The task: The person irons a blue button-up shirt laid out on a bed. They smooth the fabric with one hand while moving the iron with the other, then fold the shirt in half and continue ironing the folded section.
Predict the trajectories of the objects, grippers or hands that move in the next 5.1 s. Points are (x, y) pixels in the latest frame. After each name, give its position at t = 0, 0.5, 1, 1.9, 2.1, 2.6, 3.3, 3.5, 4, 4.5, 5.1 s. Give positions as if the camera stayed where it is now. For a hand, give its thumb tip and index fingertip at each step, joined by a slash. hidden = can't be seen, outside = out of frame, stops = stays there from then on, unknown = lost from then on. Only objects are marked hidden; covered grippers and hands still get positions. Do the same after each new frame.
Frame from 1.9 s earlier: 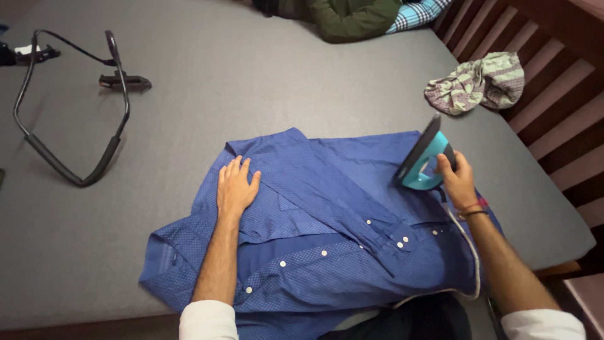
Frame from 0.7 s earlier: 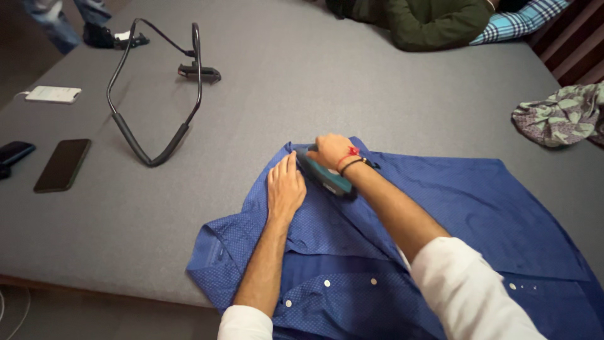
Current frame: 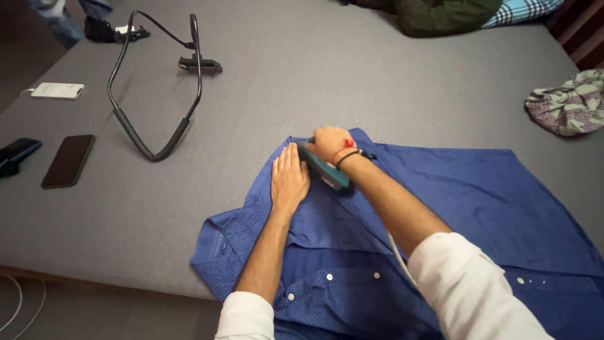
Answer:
teal and black iron: (324, 165) (337, 167) (357, 172) (378, 168) (378, 166) (422, 207) (427, 213) (445, 232) (433, 231) (427, 228) (399, 221)
left hand: (304, 164)/(293, 145) (308, 170)/(305, 145) (306, 159)/(293, 142) (300, 157)/(287, 141) (300, 157)/(288, 141) (294, 155)/(283, 139) (370, 204)/(361, 178) (345, 194)/(334, 169) (340, 197)/(326, 175) (323, 195)/(315, 179) (315, 191)/(309, 178)
right hand: (308, 145)/(318, 143) (323, 145)/(335, 145) (343, 150)/(356, 148) (367, 144)/(380, 146) (369, 144)/(381, 144) (406, 184)/(422, 180) (414, 190)/(428, 184) (430, 209)/(445, 201) (416, 206)/(431, 199) (405, 207)/(418, 200) (377, 201)/(391, 192)

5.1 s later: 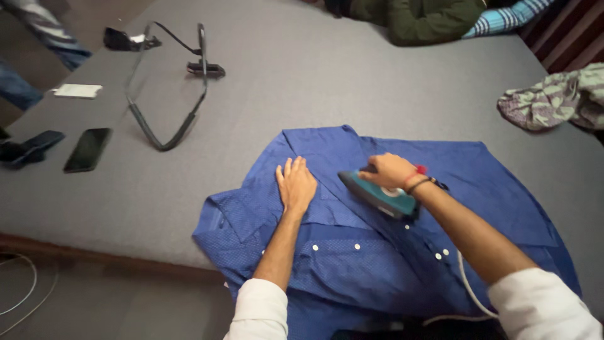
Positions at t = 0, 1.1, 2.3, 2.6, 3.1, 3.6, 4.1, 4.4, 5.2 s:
teal and black iron: (379, 194) (322, 161) (323, 158) (350, 179) (369, 186) (356, 157) (372, 172) (416, 205) (427, 219)
left hand: (306, 169)/(302, 159) (295, 162)/(290, 150) (305, 163)/(300, 148) (307, 163)/(301, 152) (313, 162)/(298, 149) stops
right hand: (360, 176)/(372, 169) (308, 142)/(319, 140) (310, 137)/(318, 135) (334, 158)/(347, 153) (354, 163)/(368, 160) (345, 135)/(355, 133) (358, 152)/(371, 148) (398, 183)/(413, 176) (408, 192)/(423, 186)

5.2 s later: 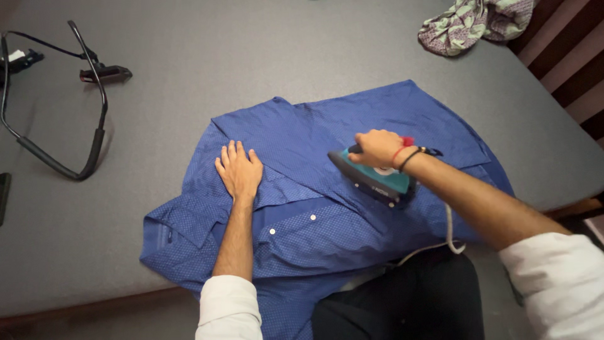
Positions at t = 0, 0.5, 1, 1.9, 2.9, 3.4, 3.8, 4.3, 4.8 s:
teal and black iron: (373, 176) (362, 168) (348, 162) (335, 184) (319, 173) (306, 171) (289, 162) (318, 142) (300, 132)
left hand: (252, 151)/(237, 142) (252, 151)/(237, 142) (253, 155)/(239, 146) (253, 152)/(238, 144) (251, 151)/(236, 142) (249, 152)/(235, 141) (245, 148)/(234, 139) (256, 152)/(243, 139) (314, 179)/(301, 155)
right hand: (350, 156)/(362, 145) (342, 151)/(355, 142) (329, 144)/(343, 137) (313, 164)/(328, 161) (298, 155)/(311, 151) (284, 156)/(298, 150) (263, 145)/(279, 139) (295, 123)/(309, 118) (283, 115)/(296, 109)

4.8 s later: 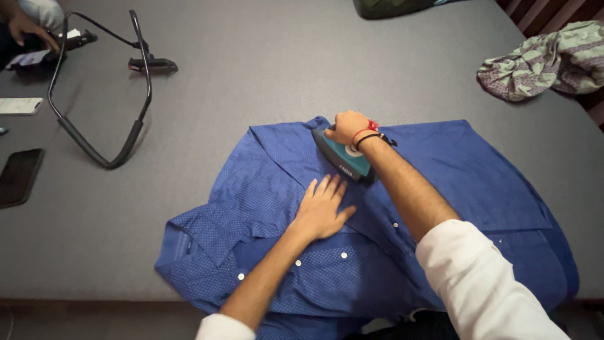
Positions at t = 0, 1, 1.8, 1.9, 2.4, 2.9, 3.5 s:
teal and black iron: (343, 154) (334, 156) (327, 166) (330, 174) (316, 160) (310, 152) (321, 148)
left hand: (354, 209)/(342, 180) (274, 150)/(263, 137) (275, 149)/(259, 136) (276, 151)/(260, 137) (269, 150)/(258, 133) (274, 153)/(270, 131) (275, 153)/(268, 135)
right hand: (328, 134)/(342, 130) (313, 142)/(326, 133) (305, 149)/(320, 143) (308, 157)/(320, 150) (296, 138)/(312, 135) (290, 131)/(303, 126) (305, 123)/(320, 123)

